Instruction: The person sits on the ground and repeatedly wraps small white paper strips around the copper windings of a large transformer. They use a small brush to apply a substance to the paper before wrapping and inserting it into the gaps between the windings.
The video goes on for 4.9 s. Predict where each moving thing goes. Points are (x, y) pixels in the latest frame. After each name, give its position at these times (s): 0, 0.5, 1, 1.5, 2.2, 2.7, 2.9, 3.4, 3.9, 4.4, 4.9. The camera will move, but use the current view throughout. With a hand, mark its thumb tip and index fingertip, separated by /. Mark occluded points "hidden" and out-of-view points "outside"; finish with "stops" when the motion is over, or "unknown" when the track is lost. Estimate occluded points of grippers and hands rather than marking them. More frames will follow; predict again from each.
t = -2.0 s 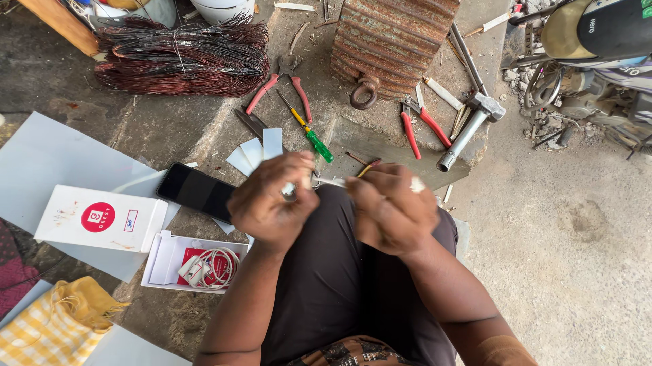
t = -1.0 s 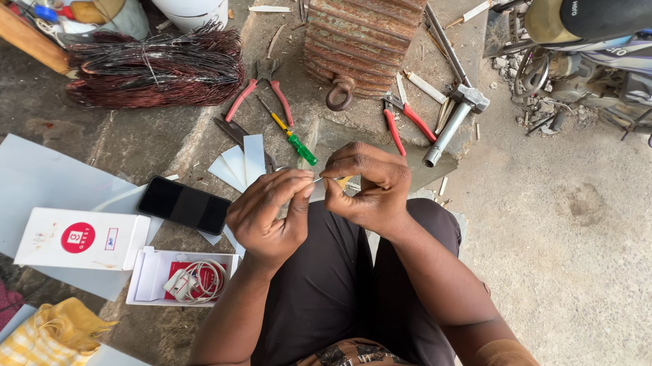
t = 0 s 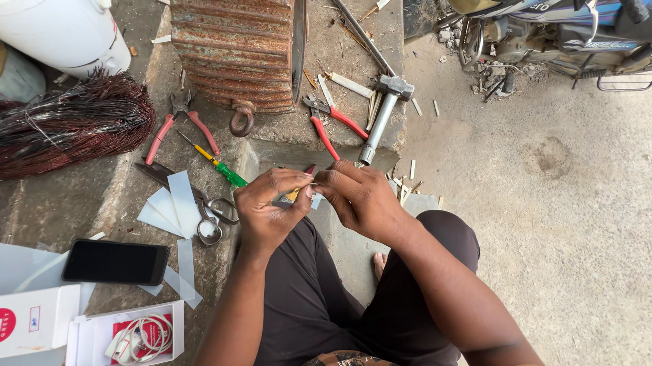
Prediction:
white paper strip: (314, 186) (341, 162) (333, 155) (326, 150) (315, 146) (325, 152) (342, 149) (328, 143) (310, 66) (294, 69) (298, 71)
left hand: (308, 186)/(308, 177) (327, 154)/(326, 141) (321, 151)/(316, 143) (303, 148)/(303, 139) (307, 145)/(309, 135) (319, 148)/(318, 147) (328, 156)/(325, 144) (313, 141)/(314, 148) (319, 127)/(309, 118) (320, 125)/(312, 119) (288, 63)/(264, 32)
right hand: (321, 192)/(318, 182) (345, 155)/(337, 145) (340, 148)/(335, 142) (337, 141)/(333, 136) (320, 165)/(315, 124) (329, 165)/(324, 131) (341, 164)/(339, 129) (331, 158)/(324, 129) (309, 75)/(308, 58) (305, 74)/(297, 69) (300, 74)/(296, 70)

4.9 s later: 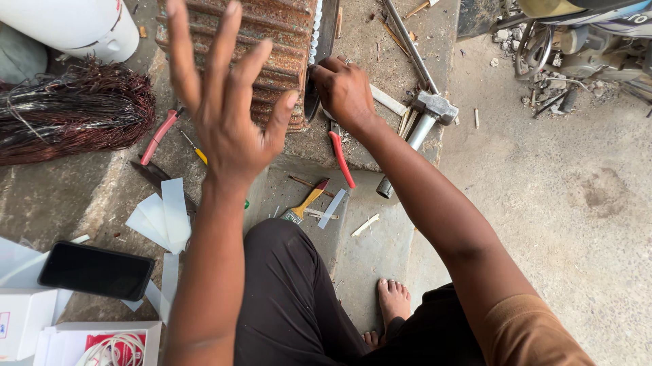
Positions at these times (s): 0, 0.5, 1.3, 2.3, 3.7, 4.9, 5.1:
white paper strip: (317, 77) (321, 81) (329, 71) (357, 75) (339, 100) (352, 245) (352, 245)
left hand: (291, 92)/(264, 51) (300, 85)/(268, 18) (301, 81)/(266, 19) (312, 107)/(298, 85) (301, 98)/(296, 82) (356, 180)/(353, 172) (356, 181)/(356, 166)
right hand: (320, 80)/(315, 75) (316, 86)/(316, 70) (321, 81)/(323, 68) (336, 100)/(338, 52) (322, 131)/(312, 87) (408, 257)/(392, 245) (368, 255)/(355, 237)

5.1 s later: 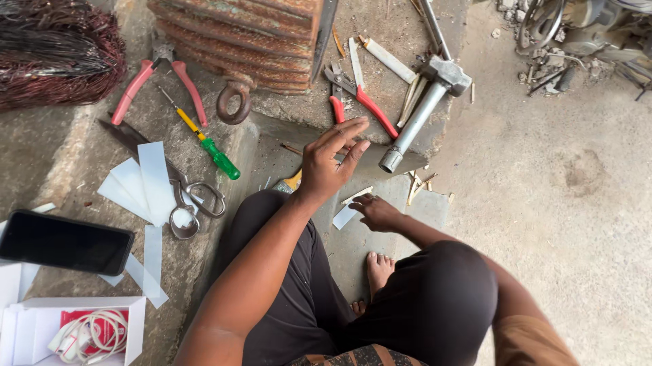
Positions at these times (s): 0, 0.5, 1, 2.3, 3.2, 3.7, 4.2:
white paper strip: (344, 216) (345, 209) (389, 172) (403, 91) (384, 110) (390, 86) (375, 84)
left hand: (364, 142)/(365, 125) (353, 144)/(353, 127) (364, 166)/(363, 155) (372, 102)/(368, 98) (358, 106)/(358, 102) (357, 104)/(359, 97) (343, 97)/(347, 86)
right hand: (359, 224)/(347, 206) (360, 210)/(359, 204) (408, 171)/(406, 169) (391, 115)/(381, 79) (379, 128)/(370, 104) (379, 111)/(372, 82) (366, 105)/(359, 83)

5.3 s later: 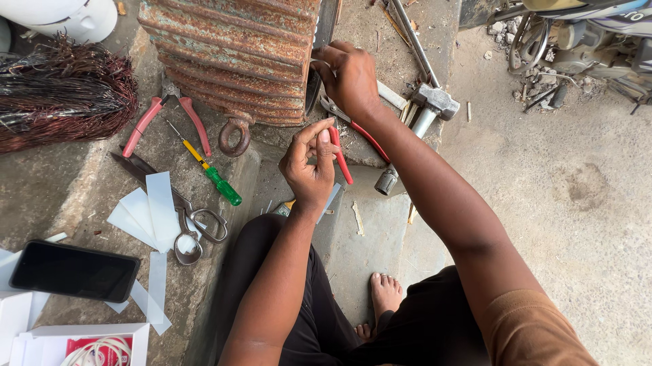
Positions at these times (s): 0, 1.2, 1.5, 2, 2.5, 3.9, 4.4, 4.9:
white paper strip: (315, 61) (322, 60) hidden hidden hidden (305, 49) stops
left hand: (327, 134)/(326, 122) (320, 132)/(320, 121) (320, 131)/(320, 121) (317, 131)/(317, 120) (300, 59)/outside outside outside outside
right hand: (319, 65)/(315, 57) (321, 73)/(330, 64) (315, 67)/(322, 62) (314, 68)/(315, 62) (319, 65)/(320, 62) (311, 57)/(313, 51) (308, 58)/(310, 52) (309, 63)/(304, 48)

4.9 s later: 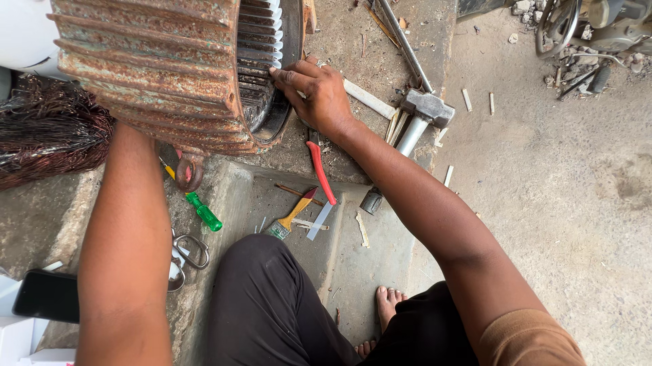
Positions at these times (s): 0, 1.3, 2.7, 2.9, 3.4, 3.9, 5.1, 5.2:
white paper strip: (130, 238) (130, 238) (153, 249) (145, 269) (118, 296) (78, 328) (121, 292) (121, 292)
left hand: (156, 33)/(164, 30) (139, 100)/(136, 87) (126, 232)/(134, 213) (117, 244)/(128, 229) (101, 261)/(105, 243) (79, 294)/(52, 289) (102, 270)/(104, 252) (104, 268)/(106, 252)
right hand: (280, 85)/(272, 71) (334, 1)/outside (167, 213)/(162, 198) (154, 226)/(146, 220) (127, 261)/(108, 257) (91, 289)/(80, 284) (118, 246)/(122, 243) (118, 248)/(121, 245)

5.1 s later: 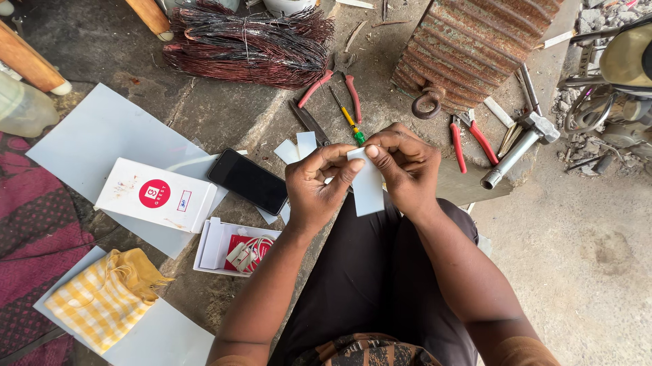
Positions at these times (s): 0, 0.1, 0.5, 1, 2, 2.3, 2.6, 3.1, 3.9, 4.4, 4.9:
white paper strip: (367, 183) (367, 183) (360, 188) (364, 180) (363, 171) (364, 173) (362, 184) (364, 167) (344, 180) (358, 167) (365, 185)
left hand: (357, 162)/(356, 150) (356, 162)/(356, 151) (348, 159)/(349, 151) (355, 161)/(355, 152) (355, 162)/(356, 154) (361, 165)/(358, 153) (362, 169)/(358, 160) (361, 166)/(361, 159) (335, 169)/(336, 160) (359, 169)/(356, 156) (360, 176)/(353, 169)
right hand: (368, 149)/(366, 149) (369, 150)/(368, 150) (362, 153)/(360, 152) (368, 152)/(364, 153) (367, 161)/(368, 146) (374, 158)/(372, 154) (370, 161)/(368, 162) (367, 165)/(369, 156) (406, 135)/(404, 135) (369, 164)/(370, 160) (377, 176)/(380, 176)

